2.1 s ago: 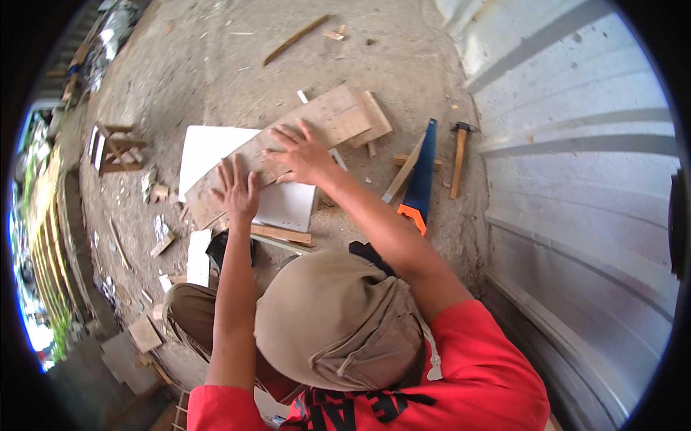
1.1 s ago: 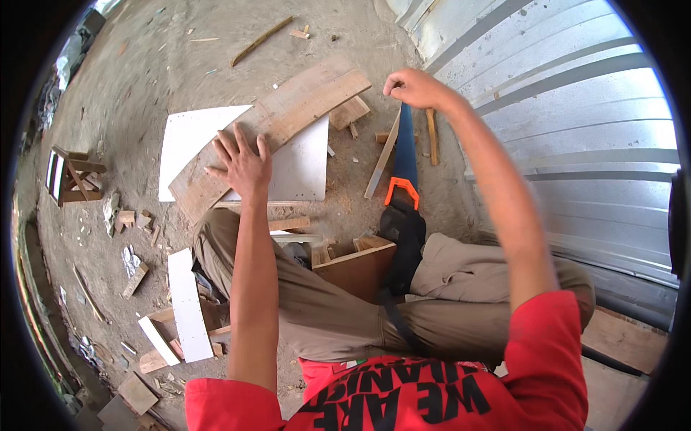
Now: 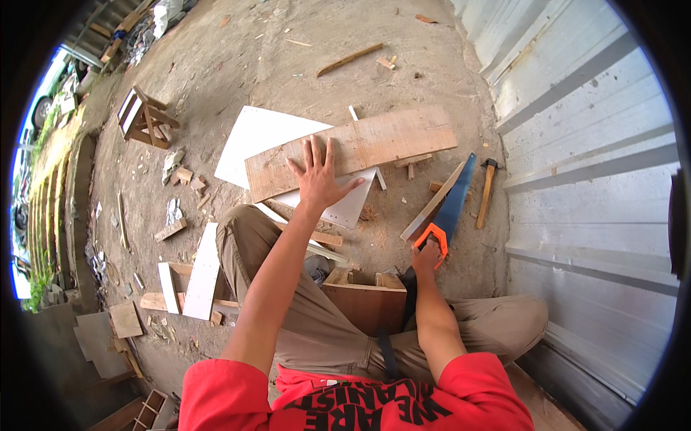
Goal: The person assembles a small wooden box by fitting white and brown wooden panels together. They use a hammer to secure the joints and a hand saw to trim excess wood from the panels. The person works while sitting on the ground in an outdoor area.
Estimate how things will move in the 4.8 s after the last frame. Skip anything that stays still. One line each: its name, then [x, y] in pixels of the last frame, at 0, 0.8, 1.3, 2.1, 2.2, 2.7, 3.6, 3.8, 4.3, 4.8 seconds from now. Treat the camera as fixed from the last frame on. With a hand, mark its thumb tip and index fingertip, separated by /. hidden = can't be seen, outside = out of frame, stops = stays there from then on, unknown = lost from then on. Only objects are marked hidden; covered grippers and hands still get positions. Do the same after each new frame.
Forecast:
long brown wooden plank: [352, 148] [371, 159] [373, 158] [374, 163] [371, 164] [381, 169] stops
hand saw with orange handle: [448, 211] [431, 181] [397, 214] [398, 198] [391, 204] [402, 235] [405, 243] [406, 163] [406, 192] [399, 173]
left hand: [363, 181]/[332, 139] [375, 189]/[354, 153] [371, 145]/[360, 134] [374, 145]/[365, 138] [373, 145]/[365, 140] [387, 148]/[378, 144] [385, 153]/[378, 149] [387, 151]/[380, 147] [387, 152]/[380, 147] [391, 153]/[391, 143]
right hand: [414, 244]/[430, 238] [431, 241]/[429, 241] [395, 262]/[403, 266] [393, 244]/[402, 253] [388, 255]/[398, 263] [393, 291]/[398, 297] [396, 291]/[402, 295] [398, 205]/[402, 214] [400, 230]/[404, 238] [386, 205]/[390, 208]

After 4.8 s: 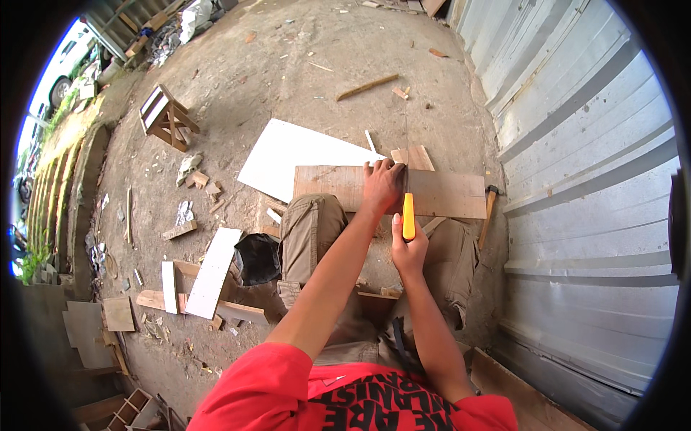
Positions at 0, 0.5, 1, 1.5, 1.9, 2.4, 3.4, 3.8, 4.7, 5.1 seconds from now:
long brown wooden plank: [391, 191] [380, 186] [362, 189] [363, 191] [360, 190] [360, 190] [373, 190] [378, 191] [386, 194] [389, 204]
hand saw with orange handle: [408, 192] [400, 179] [372, 178] [381, 185] [377, 182] [382, 170] [421, 172] [416, 211] [408, 210] [409, 221]
left hand: [400, 175]/[400, 166] [388, 168]/[388, 164] [352, 204]/[338, 179] [351, 221]/[339, 184] [342, 220]/[336, 189] [323, 218]/[332, 188] [327, 216]/[348, 184] [382, 183]/[368, 161] [388, 186]/[382, 170] [388, 189]/[389, 178]
right hand: [398, 217]/[400, 222] [402, 216]/[399, 223] [372, 209]/[373, 211] [375, 209]/[381, 212] [374, 208]/[382, 210] [371, 210]/[383, 202] [422, 210]/[422, 209] [415, 247]/[413, 250] [407, 255]/[408, 261] [402, 264]/[402, 272]

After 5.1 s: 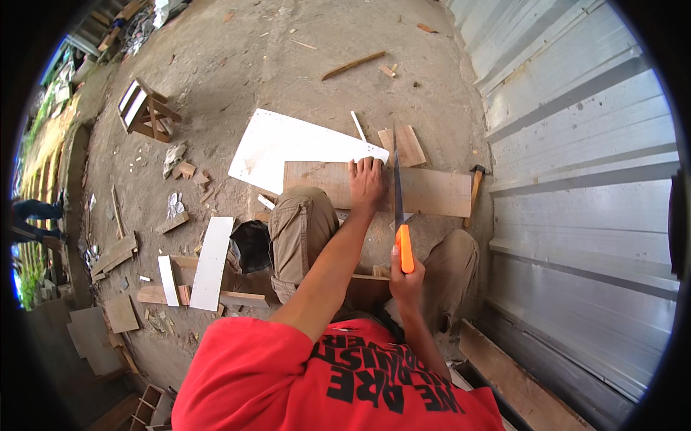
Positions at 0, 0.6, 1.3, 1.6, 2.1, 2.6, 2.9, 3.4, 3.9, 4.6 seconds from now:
long brown wooden plank: [379, 189] [379, 189] [380, 191] [381, 184] [380, 188] [379, 184] [381, 178] [378, 182] [366, 192] [361, 192]
hand saw with orange handle: [399, 210] [402, 237] [402, 238] [399, 169] [400, 174] [421, 210] [438, 232] [402, 168] [361, 152] [345, 162]
left hand: [378, 175]/[378, 163] [381, 165]/[375, 165] [380, 169]/[378, 166] [380, 162]/[376, 162] [382, 167]/[377, 165] [393, 169]/[385, 160] [390, 159]/[387, 154] [328, 162]/[308, 150] [330, 178]/[308, 163] [330, 194]/[308, 178]
right hand: [394, 252]/[394, 258] [396, 289]/[394, 293] [395, 289]/[396, 296] [394, 186]/[395, 201] [396, 201]/[398, 214] [415, 258]/[411, 265] [423, 280]/[419, 286] [380, 238]/[404, 235] [370, 215]/[382, 204] [377, 211]/[379, 196]

